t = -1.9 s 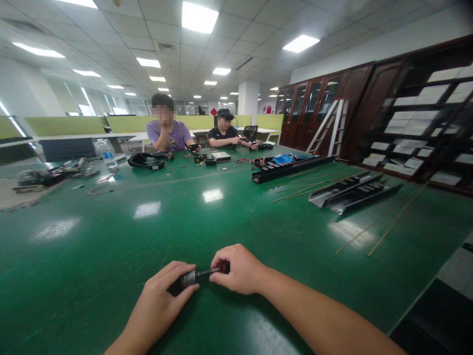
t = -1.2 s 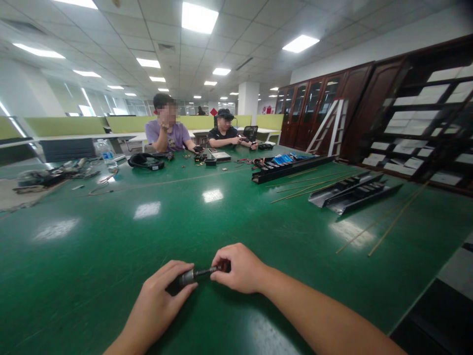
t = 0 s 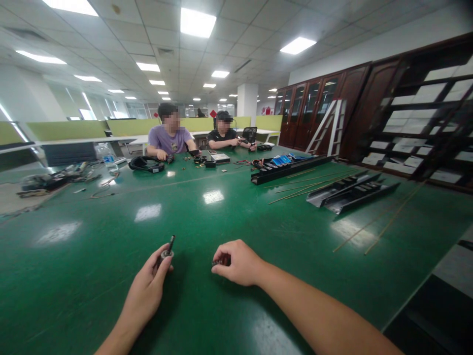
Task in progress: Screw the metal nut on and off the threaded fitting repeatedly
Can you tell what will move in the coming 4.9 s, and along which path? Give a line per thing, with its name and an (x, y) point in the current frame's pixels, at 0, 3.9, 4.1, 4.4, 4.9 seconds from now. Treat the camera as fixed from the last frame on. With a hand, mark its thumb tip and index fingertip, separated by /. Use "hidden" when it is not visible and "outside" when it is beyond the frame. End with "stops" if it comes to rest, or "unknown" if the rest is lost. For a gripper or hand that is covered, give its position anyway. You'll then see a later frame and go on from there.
black and silver threaded fitting: (166, 257) (134, 299) (167, 278) (182, 271) (184, 273)
dark metal nut: (222, 260) hidden hidden hidden (211, 266)
left hand: (171, 257)/(171, 247) (146, 309)/(140, 290) (176, 285)/(175, 271) (191, 274)/(196, 260) (187, 278)/(189, 268)
right hand: (213, 272)/(215, 267) (213, 277)/(210, 272) (213, 270)/(210, 261) (208, 270)/(203, 247) (205, 280)/(200, 257)

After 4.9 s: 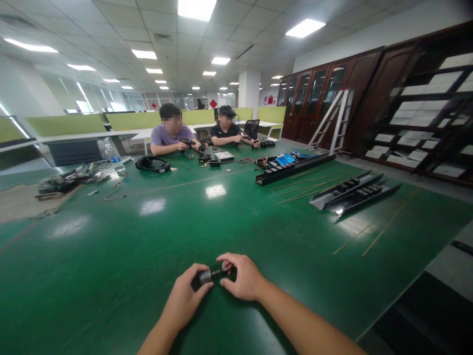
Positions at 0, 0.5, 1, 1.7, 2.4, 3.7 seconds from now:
right hand: (223, 283)/(217, 262) (223, 283)/(217, 265) (218, 290)/(214, 272) (217, 283)/(214, 274) (219, 281)/(218, 274) (225, 277)/(224, 272)

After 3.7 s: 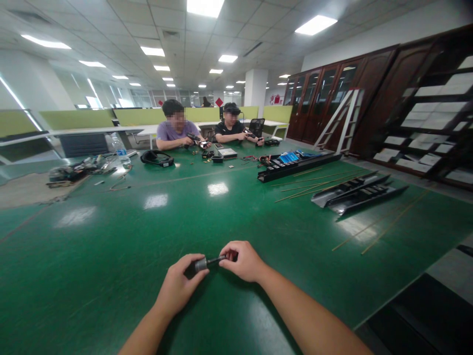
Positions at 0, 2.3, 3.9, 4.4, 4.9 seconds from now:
black and silver threaded fitting: (200, 264) hidden hidden hidden (159, 269)
dark metal nut: (230, 256) (220, 264) hidden hidden hidden
right hand: (221, 263)/(221, 259) (218, 273)/(217, 266) (221, 264)/(220, 264) (221, 265)/(219, 265) (220, 270)/(219, 267)

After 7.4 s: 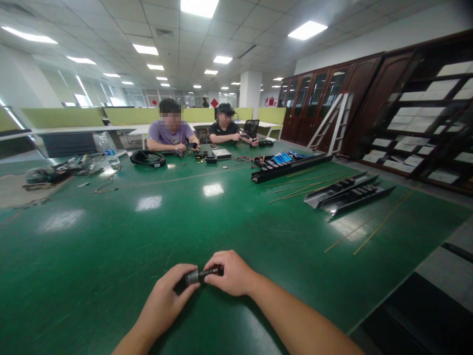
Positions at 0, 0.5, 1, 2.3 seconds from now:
right hand: (206, 281)/(204, 274) (206, 278)/(205, 273) (207, 277)/(207, 271) (209, 270)/(207, 267)

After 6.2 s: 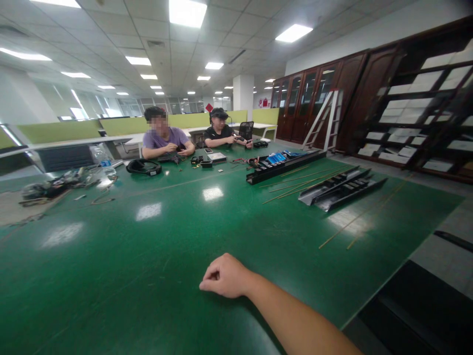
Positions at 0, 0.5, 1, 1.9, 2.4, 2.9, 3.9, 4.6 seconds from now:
right hand: (201, 288)/(205, 287) (202, 289)/(202, 286) (201, 286)/(201, 279) (199, 294)/(194, 270) (196, 298)/(193, 282) (197, 295)/(195, 286) stops

